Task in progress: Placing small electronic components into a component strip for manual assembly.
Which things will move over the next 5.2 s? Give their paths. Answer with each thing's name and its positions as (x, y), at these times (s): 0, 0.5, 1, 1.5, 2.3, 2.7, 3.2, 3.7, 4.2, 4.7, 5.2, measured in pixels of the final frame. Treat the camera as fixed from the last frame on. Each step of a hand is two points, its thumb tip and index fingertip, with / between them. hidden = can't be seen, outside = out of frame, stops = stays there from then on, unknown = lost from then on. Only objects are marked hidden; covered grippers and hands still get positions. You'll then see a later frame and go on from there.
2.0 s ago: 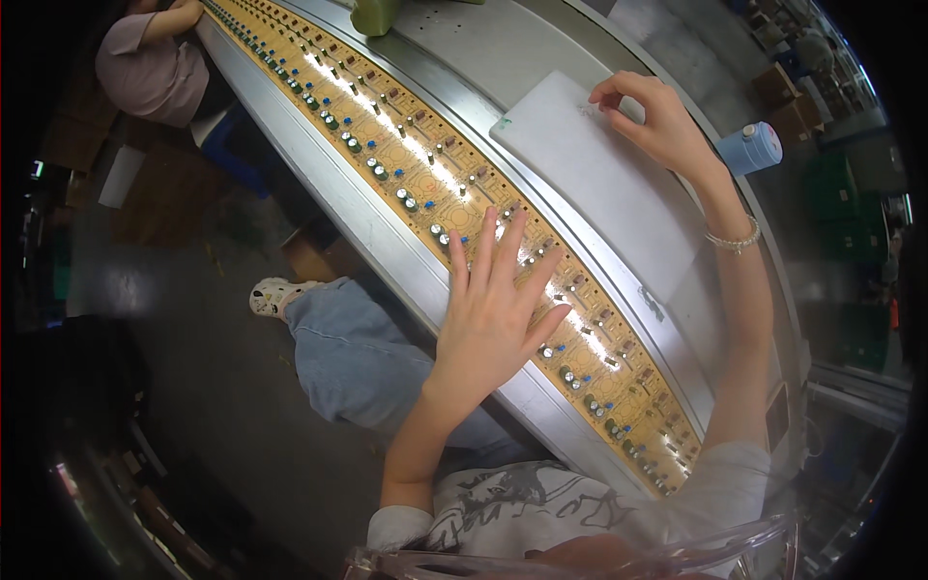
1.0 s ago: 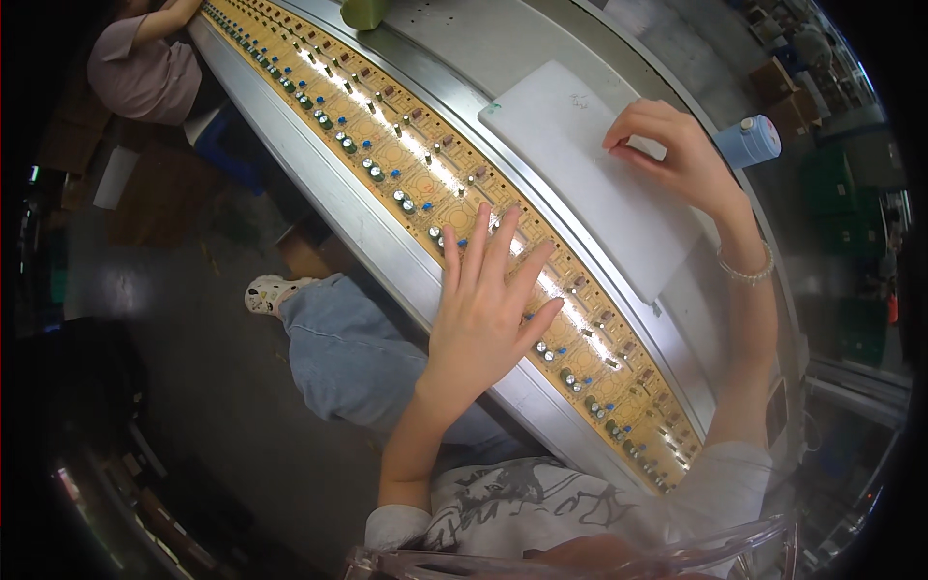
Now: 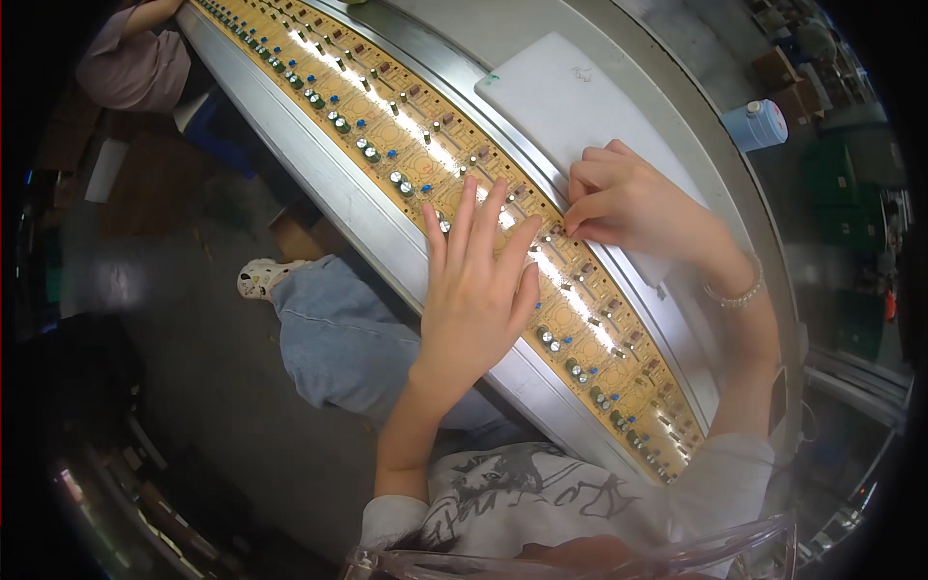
left hand: (526, 270)/(534, 226) (528, 275)/(535, 231) (554, 294)/(557, 250) (566, 305)/(563, 253) (558, 302)/(561, 245) (529, 277)/(532, 227) (521, 267)/(529, 221) (519, 266)/(530, 217) (529, 270)/(533, 225) (552, 290)/(553, 241) (540, 281)/(537, 234)
right hand: (576, 236)/(579, 230) (577, 248)/(581, 244) (600, 187)/(601, 188) (594, 82)/(591, 73) (595, 112)/(598, 115) (576, 212)/(577, 212) (565, 234)/(568, 232) (564, 235)/(572, 234) (578, 238)/(576, 237) (613, 175)/(609, 168) (573, 247)/(577, 246)

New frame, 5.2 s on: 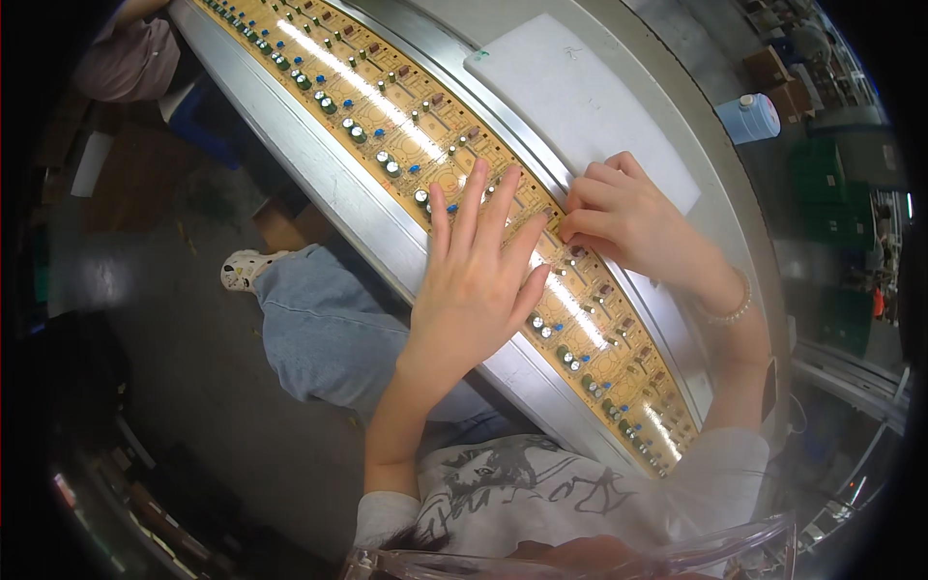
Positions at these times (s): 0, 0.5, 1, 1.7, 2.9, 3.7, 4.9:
left hand: (539, 271)/(536, 221) (558, 289)/(560, 232) (571, 301)/(560, 223) (545, 276)/(540, 212) (558, 293)/(561, 240) (573, 312)/(570, 245) unknown
right hand: (574, 236)/(578, 234) (618, 149)/(615, 144) (610, 109)/(608, 105) (585, 222)/(585, 216) (596, 232)/(592, 233) (585, 42)/(584, 38) (575, 236)/(580, 233)

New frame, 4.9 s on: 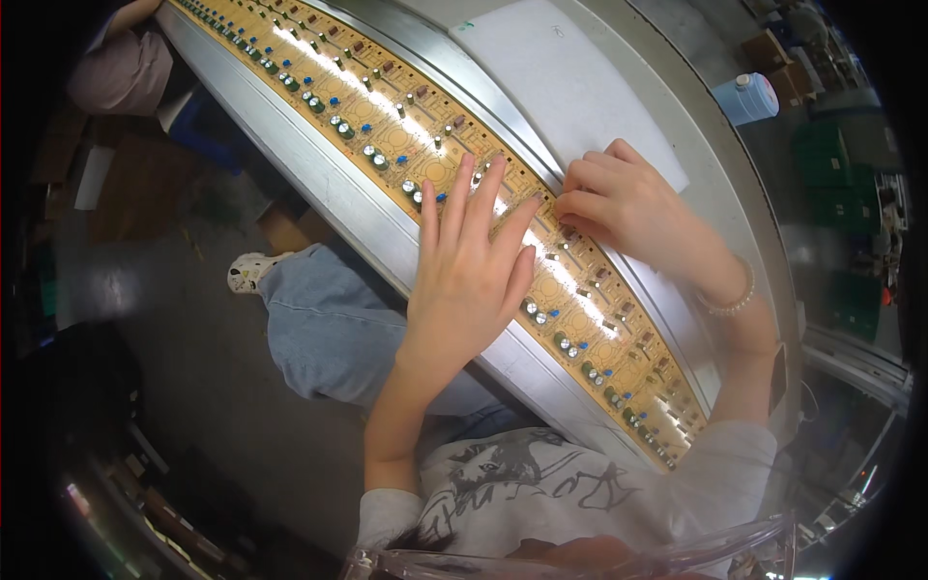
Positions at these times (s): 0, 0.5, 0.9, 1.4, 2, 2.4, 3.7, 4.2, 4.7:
right hand: (570, 220)/(574, 216) (575, 224)/(578, 218) (578, 238)/(579, 235) (594, 38)/(589, 33) (582, 27)/(580, 27) (586, 30)/(583, 30) (610, 130)/(613, 131) (596, 241)/(603, 239) (595, 249)/(601, 246)

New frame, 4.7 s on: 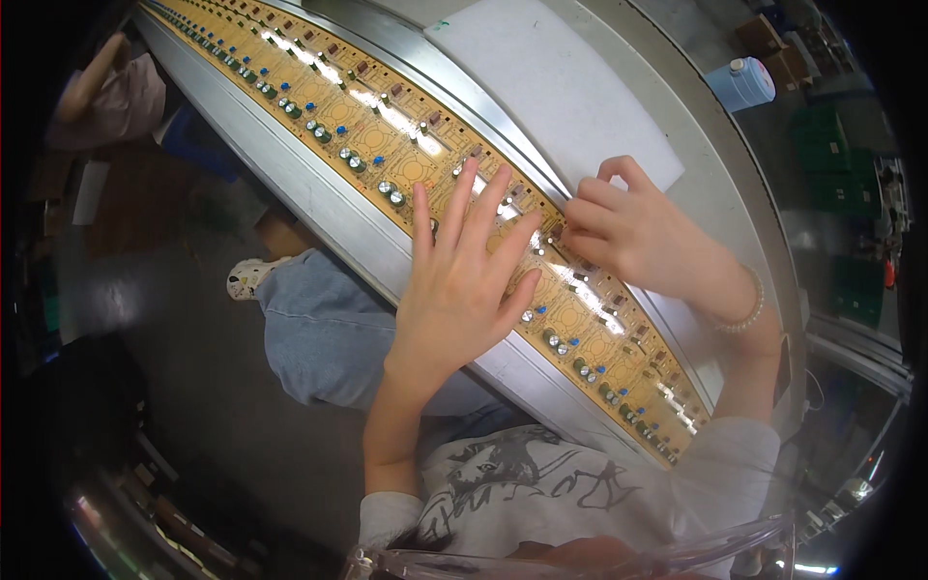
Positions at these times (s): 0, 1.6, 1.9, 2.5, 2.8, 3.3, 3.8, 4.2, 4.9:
white foam pad: (552, 93) (552, 93) (552, 93) (552, 93) (552, 93) (553, 100) (556, 105) (541, 77) (541, 77)
right hand: (576, 245)/(582, 241) (568, 216)/(571, 212) (561, 219)/(566, 216) (571, 93)/(569, 92) (547, 10)/(540, 5) (560, 27)/(560, 22) (567, 37)/(571, 35) (582, 46)/(585, 44) (579, 237)/(587, 233)

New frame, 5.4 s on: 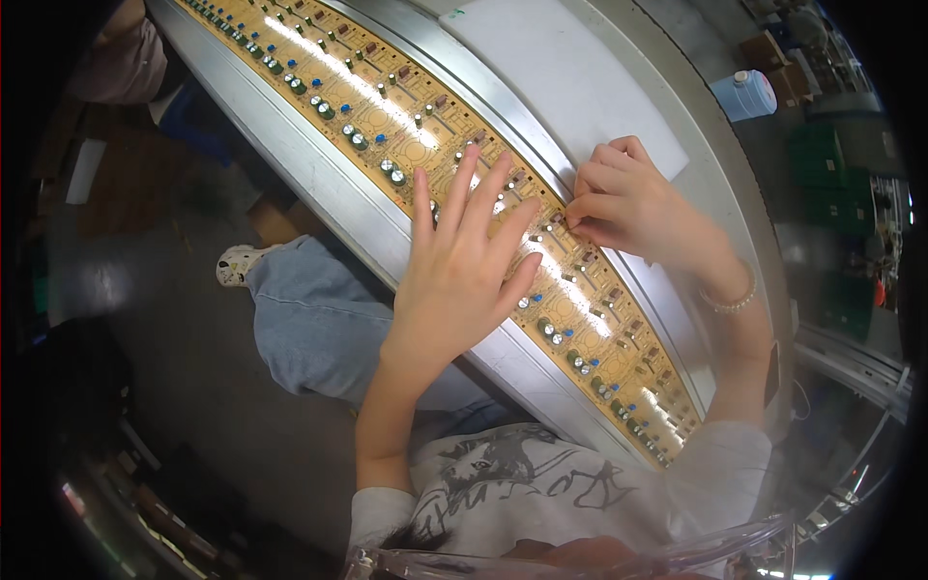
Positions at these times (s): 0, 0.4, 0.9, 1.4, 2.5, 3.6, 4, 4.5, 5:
long yellow circuit board strip: (439, 152) (439, 152) (416, 127) (375, 108) (430, 148) (357, 86) (405, 131) stops
left hand: (525, 254)/(532, 202) (529, 257)/(529, 206) (511, 239)/(510, 193) (419, 186)/(433, 157) (421, 160)/(420, 117) (443, 155)/(427, 116) (449, 158)/(435, 107) (437, 152)/(419, 94) (117, 183)/(152, 107)
right hand: (578, 229)/(585, 221) (578, 238)/(582, 241) (556, 28)/(549, 22) (540, 32)/(543, 31) (535, 191)/(541, 188) (395, 112)/(365, 83) unknown

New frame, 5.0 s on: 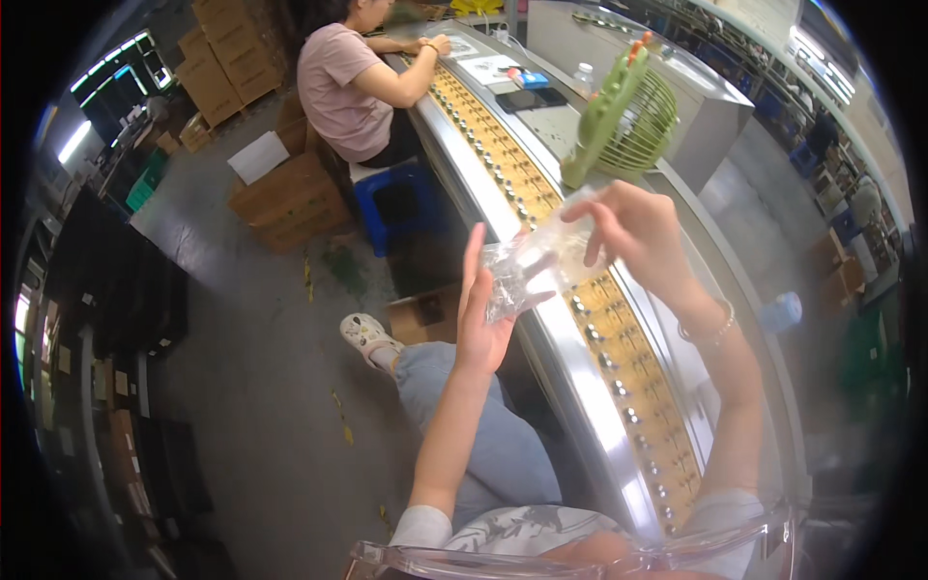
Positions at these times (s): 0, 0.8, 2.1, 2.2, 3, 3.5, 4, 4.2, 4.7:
clear plastic bag of components: (534, 264) (697, 257) (696, 252) (702, 255) (694, 242) (686, 238) (681, 239) stops
left hand: (473, 264)/(492, 228) (701, 242)/(697, 238) (707, 220)/(706, 224) (714, 228)/(714, 231) (707, 204)/(706, 205) (699, 190)/(693, 193) (684, 181)/(682, 188) (687, 182)/(688, 192) (670, 170)/(673, 182)
right hand: (588, 220)/(592, 228) (695, 273)/(685, 258) (689, 279)/(684, 268) (690, 274)/(685, 265) (688, 284)/(687, 268) (688, 277)/(686, 268) (692, 292)/(693, 286) (684, 284)/(687, 273) (690, 285)/(691, 277)

